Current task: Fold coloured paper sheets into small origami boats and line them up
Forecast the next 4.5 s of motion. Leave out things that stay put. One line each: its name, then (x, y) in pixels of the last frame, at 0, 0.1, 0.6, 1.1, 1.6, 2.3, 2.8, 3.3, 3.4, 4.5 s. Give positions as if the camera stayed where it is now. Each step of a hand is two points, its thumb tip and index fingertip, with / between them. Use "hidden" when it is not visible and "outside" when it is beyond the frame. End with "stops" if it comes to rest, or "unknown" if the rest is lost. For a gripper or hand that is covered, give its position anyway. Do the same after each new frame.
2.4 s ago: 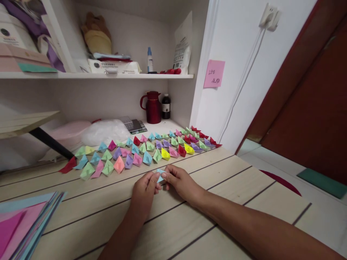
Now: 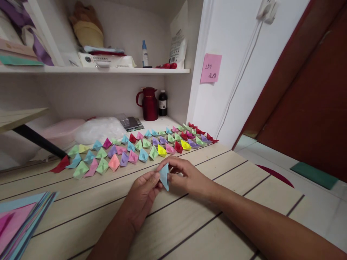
light blue origami paper: (164, 176) (167, 178) (166, 179) (165, 183) (163, 181) (153, 192) (157, 189) (147, 184) (153, 186) (153, 185)
left hand: (161, 173)/(163, 178) (163, 174)/(165, 179) (162, 175)/(168, 170) (162, 176)/(164, 172) (160, 176)/(162, 171) (152, 176)/(155, 169) (158, 176)/(152, 162) (148, 172)/(143, 162) (153, 173)/(149, 163) (154, 173)/(152, 164)
right hand: (166, 178)/(159, 174) (167, 178)/(160, 175) (171, 176)/(162, 177) (168, 177)/(163, 183) (166, 176)/(161, 179) (154, 198)/(147, 187) (158, 182)/(150, 178) (159, 177)/(157, 189) (156, 186)/(159, 194) (157, 194)/(159, 199)

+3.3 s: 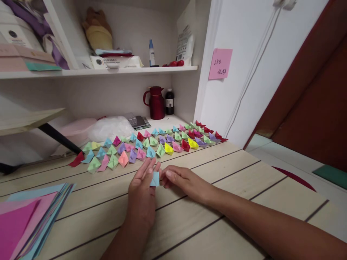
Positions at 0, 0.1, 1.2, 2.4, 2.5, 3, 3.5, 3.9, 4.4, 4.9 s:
left hand: (156, 168)/(151, 158) (161, 169)/(156, 159) (162, 169)/(160, 161) stops
right hand: (167, 173)/(165, 184) (164, 182)/(167, 189) (165, 189)/(167, 194) (165, 191)/(166, 195) (164, 191)/(166, 194) (164, 191)/(166, 195) (164, 192)/(168, 194) (164, 191)/(169, 194) stops

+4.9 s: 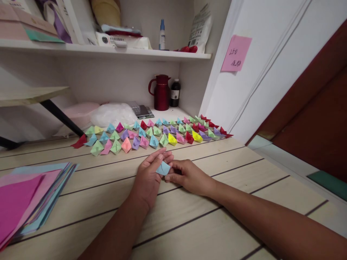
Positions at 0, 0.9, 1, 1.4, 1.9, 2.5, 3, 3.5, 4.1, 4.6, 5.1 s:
light blue origami paper: (163, 168) (163, 169) (163, 169) (163, 169) (162, 169) (165, 167) (167, 164) (172, 184) (171, 185) (183, 154) (179, 159)
left hand: (164, 155)/(165, 149) (164, 156)/(165, 149) (163, 156)/(165, 150) (164, 155)/(165, 149) (164, 155)/(165, 148) (166, 153)/(164, 150) (166, 154)/(169, 149) (159, 152)/(161, 147) (167, 163)/(173, 161) (174, 166)/(175, 148) (171, 159)/(172, 155)
right hand: (166, 180)/(173, 180) (166, 180)/(174, 180) (166, 180)/(174, 180) (166, 180)/(175, 180) (167, 180)/(171, 179) (161, 177)/(167, 177) (165, 165)/(165, 168) (168, 170)/(165, 169) (172, 184)/(175, 180) (184, 148)/(178, 156) (179, 152)/(178, 161)

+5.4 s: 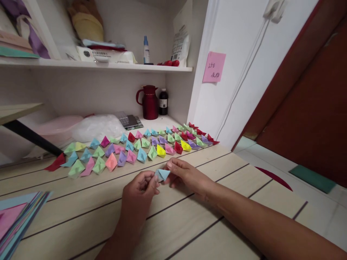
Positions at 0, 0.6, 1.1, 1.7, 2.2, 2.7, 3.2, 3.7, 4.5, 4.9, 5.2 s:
light blue origami paper: (163, 175) (164, 175) (164, 177) (156, 173) (160, 176) (161, 179) (161, 181) (164, 182) (163, 181) (164, 182) (164, 184)
left hand: (159, 177)/(157, 177) (161, 178)/(159, 181) (161, 179)/(161, 183) (155, 178)/(154, 182) (157, 177)/(156, 181) (157, 176)/(157, 176) (156, 178)/(157, 178) (161, 181)/(162, 184) (159, 176)/(158, 176) (160, 178)/(162, 177) (158, 180)/(161, 182)
right hand: (166, 162)/(164, 171) (161, 188)/(161, 186) (162, 190)/(161, 191) (162, 179)/(161, 166) (166, 173)/(165, 176) (166, 176)/(165, 178) (165, 179)/(163, 179) (168, 180)/(165, 182) (168, 178)/(166, 180) (168, 177)/(166, 181) (168, 180)/(165, 183)

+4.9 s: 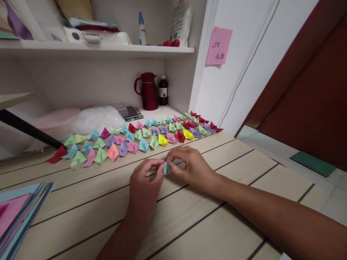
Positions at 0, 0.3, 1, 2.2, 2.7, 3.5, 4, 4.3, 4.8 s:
light blue origami paper: (166, 169) (167, 171) (168, 172) (166, 172) (166, 173) (163, 174) (163, 178) stops
left hand: (163, 166)/(164, 165) (161, 168)/(163, 170) (162, 171)/(165, 170) (158, 169)/(161, 170) (159, 169)/(163, 171) (154, 171)/(155, 171) (153, 176)/(155, 176) (154, 176)/(158, 171) (153, 179)/(159, 177)
right hand: (171, 165)/(169, 168) (171, 168)/(168, 170) (172, 169)/(170, 172) (171, 166)/(166, 166) (172, 168)/(169, 169) (169, 166)/(166, 168) (170, 170)/(165, 172) (169, 172)/(164, 174) (169, 172)/(164, 175)

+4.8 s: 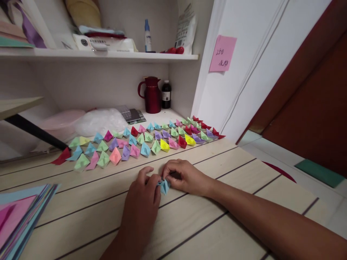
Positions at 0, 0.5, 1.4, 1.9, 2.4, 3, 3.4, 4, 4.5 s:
light blue origami paper: (163, 186) (163, 185) (163, 183) (161, 182) (160, 180) (159, 181) (157, 181) (154, 178) (155, 176)
left hand: (154, 185)/(161, 183) (153, 184)/(158, 182) (155, 185)/(159, 184) (156, 185)/(158, 186) (154, 183)/(156, 181) (153, 185)/(154, 186) (152, 184)/(153, 188) (151, 182)/(154, 179) (151, 181)/(156, 179)
right hand: (170, 179)/(166, 182) (170, 178)/(165, 181) (171, 178)/(166, 180) (171, 183)/(169, 185) (168, 181)/(164, 182) (167, 182)/(162, 180) (163, 188)/(162, 186) (163, 179)/(159, 180) (163, 177)/(160, 177)

